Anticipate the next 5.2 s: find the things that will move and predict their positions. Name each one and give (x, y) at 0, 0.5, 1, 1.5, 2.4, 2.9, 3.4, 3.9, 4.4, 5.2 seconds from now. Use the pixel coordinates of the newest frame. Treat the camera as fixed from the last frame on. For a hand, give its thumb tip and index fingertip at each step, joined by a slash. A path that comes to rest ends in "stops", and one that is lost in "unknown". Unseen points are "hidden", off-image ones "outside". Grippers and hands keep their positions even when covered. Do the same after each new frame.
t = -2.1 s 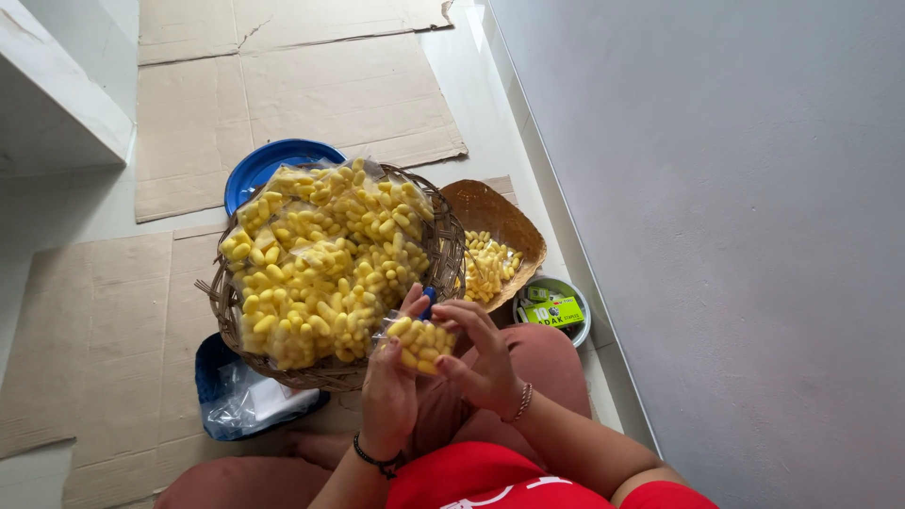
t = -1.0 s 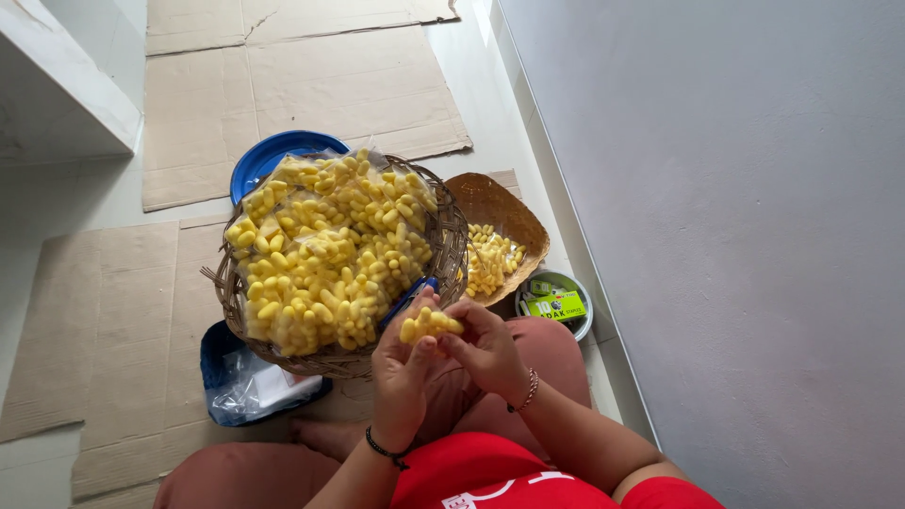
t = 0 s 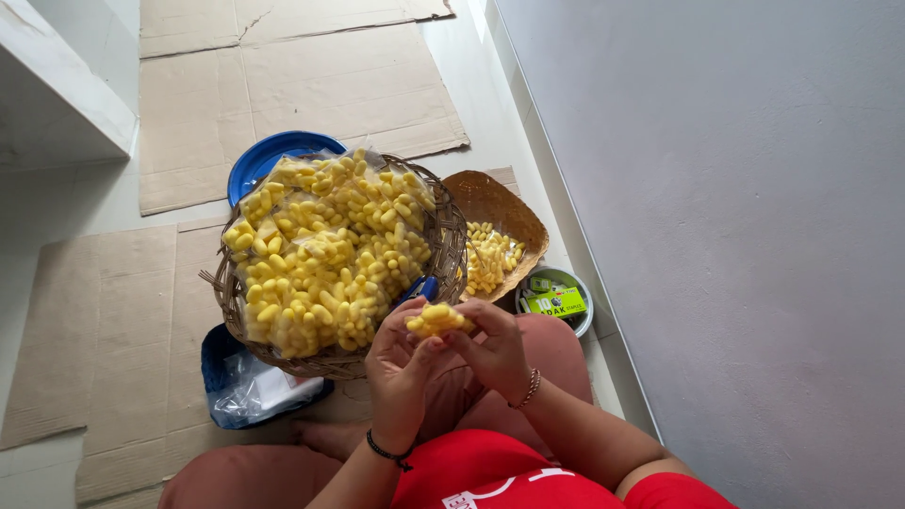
small clear packet of yellow snacks: (438, 320) (437, 335) (440, 336) (421, 329) (432, 327) (428, 339) (404, 340) (430, 316) (491, 270) (486, 270)
left hand: (440, 345)/(426, 318) (421, 337)/(442, 314) (444, 348)/(422, 303) (413, 338)/(417, 299) (438, 345)/(407, 291) (428, 345)/(438, 308) (407, 348)/(392, 289) (449, 343)/(426, 295) (426, 351)/(395, 290) (401, 354)/(367, 297)
right hand: (446, 338)/(448, 317) (444, 351)/(448, 300) (447, 348)/(451, 329) (442, 354)/(447, 312) (442, 350)/(444, 325) (441, 361)/(435, 336) (434, 378)/(412, 343) (434, 337)/(442, 330) (487, 289)/(513, 248) (515, 267)/(512, 259)

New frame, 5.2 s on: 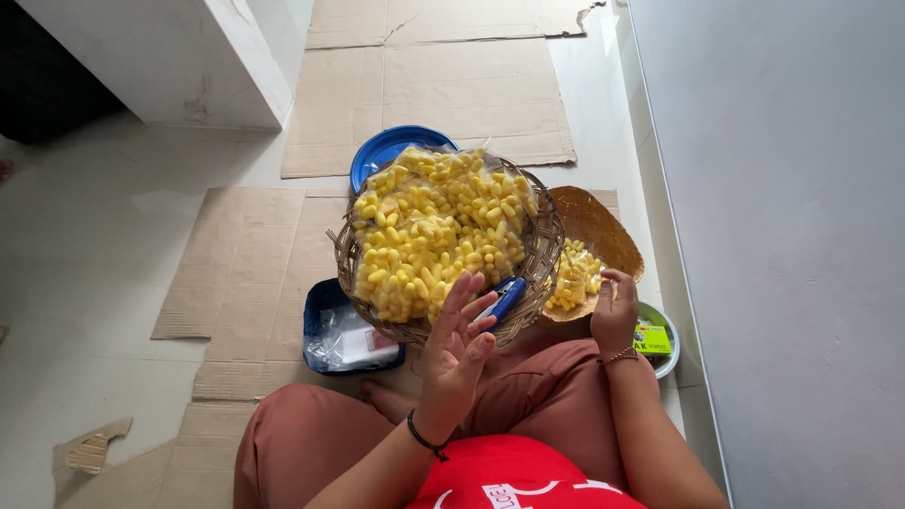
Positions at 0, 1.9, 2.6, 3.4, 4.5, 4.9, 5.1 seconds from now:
small clear packet of yellow snacks: hidden hidden (498, 262) (490, 287) (479, 293) (480, 301) (483, 311)
left hand: (492, 339)/(468, 278) (499, 267)/(478, 227) (489, 251)/(486, 251) (513, 307)/(480, 241) (470, 300)/(462, 280) (454, 288)/(461, 290) (453, 292)/(459, 296)
right hand: (605, 283)/(604, 273) (531, 474)/(536, 498) (507, 243)/(501, 241) (517, 278)/(518, 276) (503, 285)/(503, 289) (500, 286)/(500, 294) (501, 289)/(501, 297)

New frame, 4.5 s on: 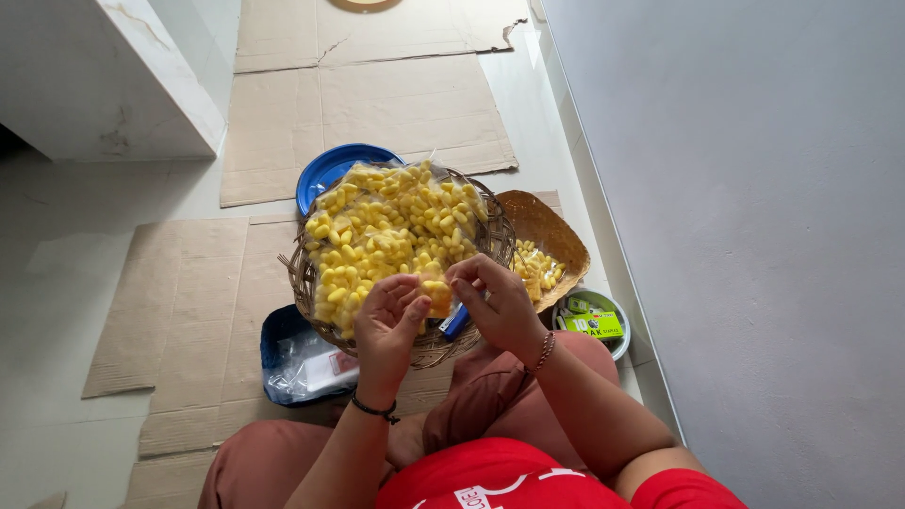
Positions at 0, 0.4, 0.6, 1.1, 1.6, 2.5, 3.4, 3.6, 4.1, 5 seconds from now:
small clear packet of yellow snacks: (433, 293) (435, 300) (438, 310) (439, 317) (437, 312) (409, 308) (417, 308) (417, 311) (431, 314) (439, 313)
blue stapler: (457, 317) (457, 317) (457, 317) (457, 317) (457, 315) (457, 313) (482, 266) (499, 280) (481, 306) (478, 308)
left hand: (426, 301)/(416, 283) (408, 290)/(415, 292) (408, 294)/(415, 298) (443, 298)/(412, 296) (459, 319)/(446, 295) (436, 300)/(428, 290) (443, 307)/(439, 299) (444, 307)/(439, 301) (453, 311)/(452, 301) (457, 310)/(458, 301)
right hand: (454, 282)/(455, 286) (452, 284)/(453, 291) (453, 286)/(454, 294) (457, 294)/(450, 289) (447, 300)/(450, 303) (463, 335)/(455, 297) (465, 300)/(461, 267) (485, 311)/(484, 269) (486, 329)/(487, 286) (489, 325)/(488, 291)

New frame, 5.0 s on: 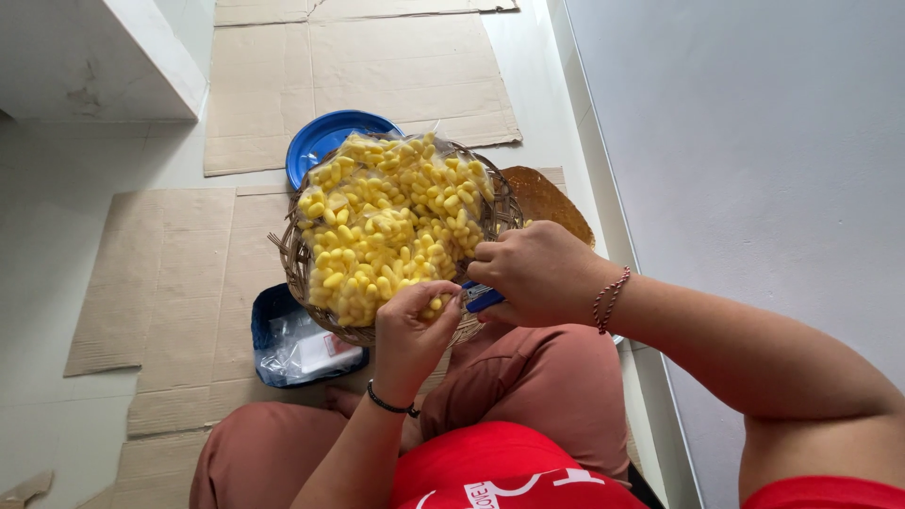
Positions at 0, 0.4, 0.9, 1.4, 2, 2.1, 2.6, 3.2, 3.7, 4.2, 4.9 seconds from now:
small clear packet of yellow snacks: (440, 303) (440, 302) (452, 301) (458, 301) (465, 307) (463, 310) (462, 308) (463, 308) (467, 293) (477, 299) (458, 315)
blue stapler: (481, 296) (481, 298) (486, 294) (485, 297) (489, 302) (489, 305) (489, 305) (487, 301) (501, 285) (521, 294) (508, 300)
left hand: (459, 300)/(461, 290) (460, 300)/(462, 291) (488, 321)/(471, 265) (501, 323)/(476, 272) (507, 323)/(480, 280) (506, 322)/(480, 281) (495, 319)/(479, 284) (495, 313)/(482, 285) (481, 302)/(470, 281) (479, 301)/(477, 279) (473, 313)/(478, 309)
right hand: (492, 314)/(492, 278) (492, 315)/(492, 279) (503, 303)/(503, 274) (504, 298)/(508, 274) (507, 300)/(507, 279) (506, 296)/(505, 279) (506, 299)/(506, 281) (506, 302)/(506, 288) (502, 314)/(521, 269) (517, 346)/(514, 275) (502, 317)/(499, 298)

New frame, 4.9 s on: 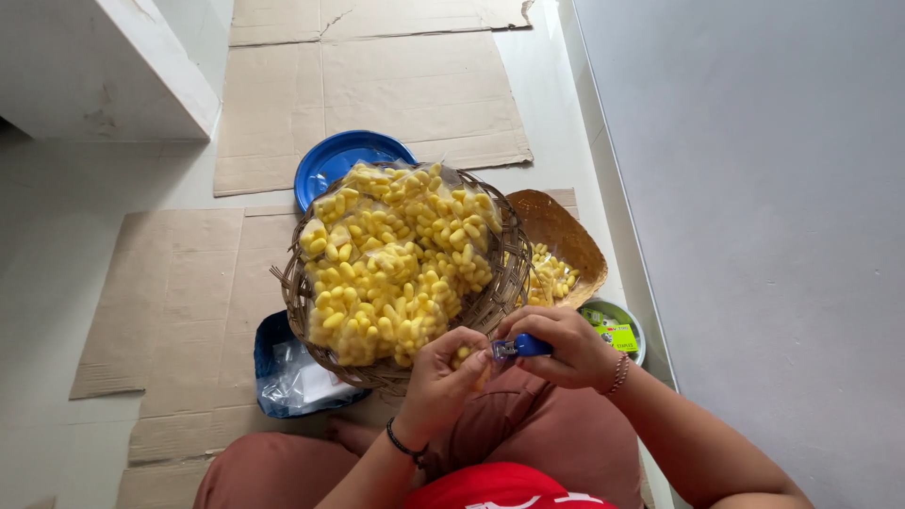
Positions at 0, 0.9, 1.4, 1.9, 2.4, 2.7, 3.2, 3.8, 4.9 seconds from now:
small clear packet of yellow snacks: (468, 355) (452, 329) (464, 332) (447, 332) (444, 325) stops
blue stapler: (522, 346) (530, 320) (506, 307) (483, 289) (519, 329) (538, 359) (557, 364) (537, 370) (535, 414)
left hand: (485, 358)/(489, 354) (479, 340)/(474, 326) (482, 346)/(462, 317) (464, 344)/(456, 323) (508, 336)/(531, 330) (494, 321)/(523, 344) (505, 314)/(541, 333) (486, 323)/(520, 334) (560, 364)/(545, 376)
right hand: (516, 366)/(512, 345) (503, 327)/(516, 308) (479, 327)/(495, 305) (465, 301)/(479, 282) (513, 334)/(505, 299) (555, 371)/(562, 314) (578, 418)/(586, 346) (565, 417)/(571, 359) (579, 395)/(582, 371)

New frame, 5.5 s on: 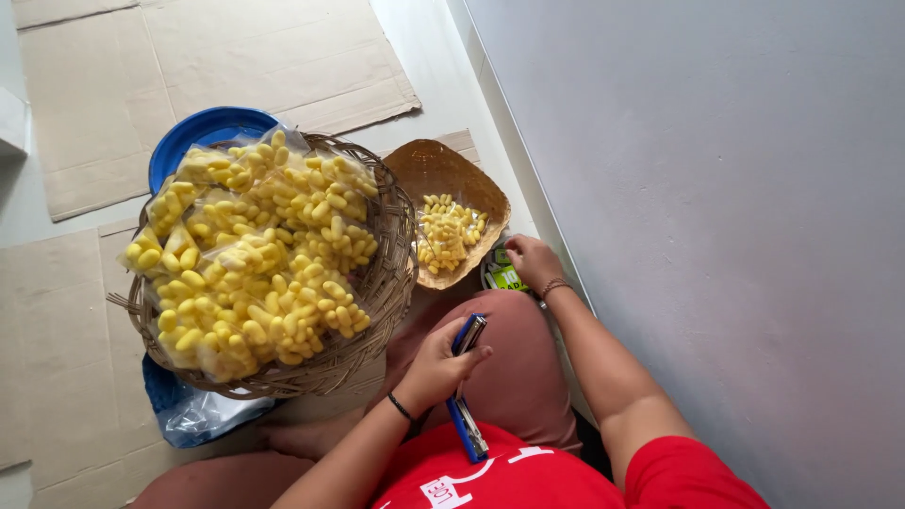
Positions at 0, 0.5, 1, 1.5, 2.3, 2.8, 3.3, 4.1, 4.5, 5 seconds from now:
blue stapler: (462, 387) (456, 363) (474, 350) (470, 362) (468, 367) (462, 367) (460, 369) stops
small green staple box: hidden (511, 260) (503, 281) (496, 310) (492, 315) (491, 320) (489, 324) (495, 333) stops
left hand: (493, 354)/(477, 357) (484, 329)/(470, 337) (499, 313)/(479, 320) (495, 325)/(477, 331) (486, 328)/(471, 332) (487, 329)/(477, 324) (485, 332)/(474, 323) (489, 332)/(479, 325) stops
right hand: (510, 255)/(509, 251) (512, 257)/(512, 248) (511, 282)/(514, 280) (507, 297)/(505, 291) (510, 307)/(514, 296) (521, 321)/(505, 302) (520, 324)/(503, 305) (528, 333)/(514, 310) (523, 336)/(515, 316) (525, 337)/(533, 333)

